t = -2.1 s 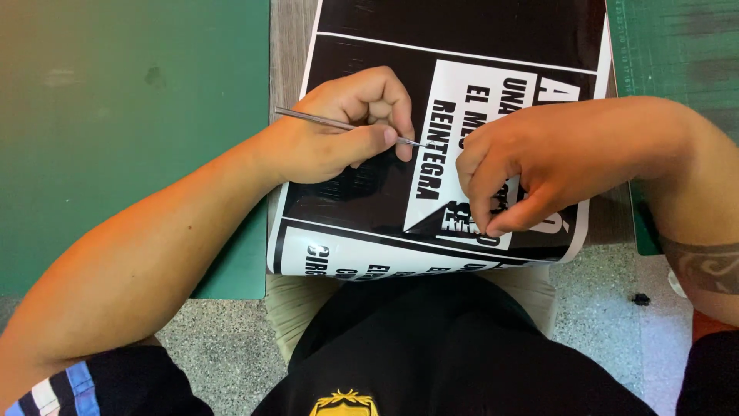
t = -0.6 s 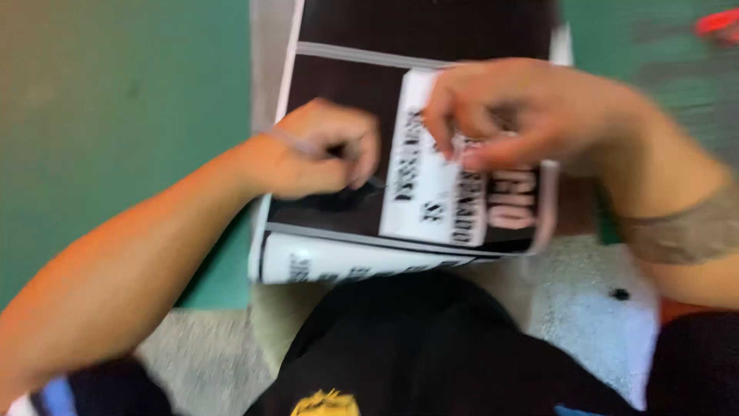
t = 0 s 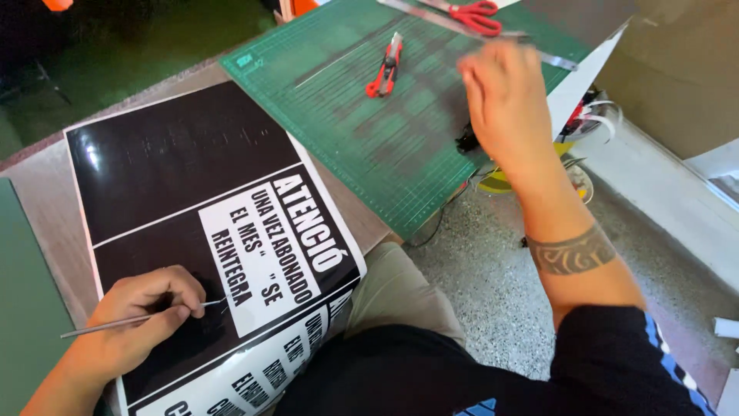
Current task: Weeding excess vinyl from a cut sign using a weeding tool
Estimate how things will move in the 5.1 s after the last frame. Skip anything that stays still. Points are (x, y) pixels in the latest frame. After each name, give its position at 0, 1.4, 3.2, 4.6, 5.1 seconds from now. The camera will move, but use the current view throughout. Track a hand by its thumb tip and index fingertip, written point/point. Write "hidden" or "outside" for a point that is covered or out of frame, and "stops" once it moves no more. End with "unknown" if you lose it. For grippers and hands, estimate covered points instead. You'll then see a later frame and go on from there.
thin metal weeding tool: (141, 319) (149, 313) (151, 287) (164, 258) (154, 260)
black and white vinyl sign sheet: (217, 243) (217, 243) (217, 243) (239, 230) (244, 237)
left hand: (185, 308)/(194, 318) (193, 300)/(201, 310) (167, 257)/(184, 257) (189, 248)/(196, 243) (184, 243)/(189, 240)
right hand: (458, 82)/(455, 76) (470, 124)/(458, 117) (416, 180)/(421, 185) (252, 231)/(234, 190) (258, 241)/(226, 189)

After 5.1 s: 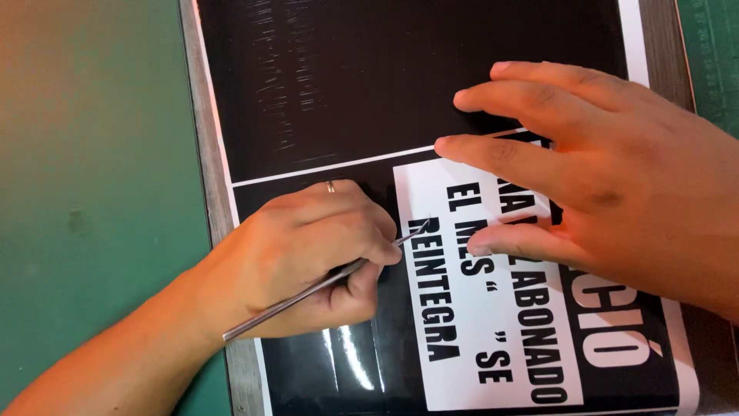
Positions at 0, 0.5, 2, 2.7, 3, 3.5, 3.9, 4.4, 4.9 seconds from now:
thin metal weeding tool: (328, 281) (329, 288) (330, 362) (333, 376) (329, 358) (338, 385) (340, 390) (343, 397) (332, 350)
left hand: (372, 249)/(388, 260) (366, 252)/(385, 261) (381, 337)/(392, 353) (389, 345)/(390, 366) (372, 327)/(393, 348) (381, 354)/(395, 375) (382, 350)/(387, 382) (385, 351)/(370, 389) (373, 338)/(397, 355)
right hand: (476, 258)/(451, 148) (476, 260)/(448, 149) (485, 332)/(424, 208) (481, 327)/(426, 206) (479, 327)/(426, 203) (483, 326)/(436, 198) (484, 325)/(438, 192) (482, 319)/(437, 192) (492, 319)/(440, 194)

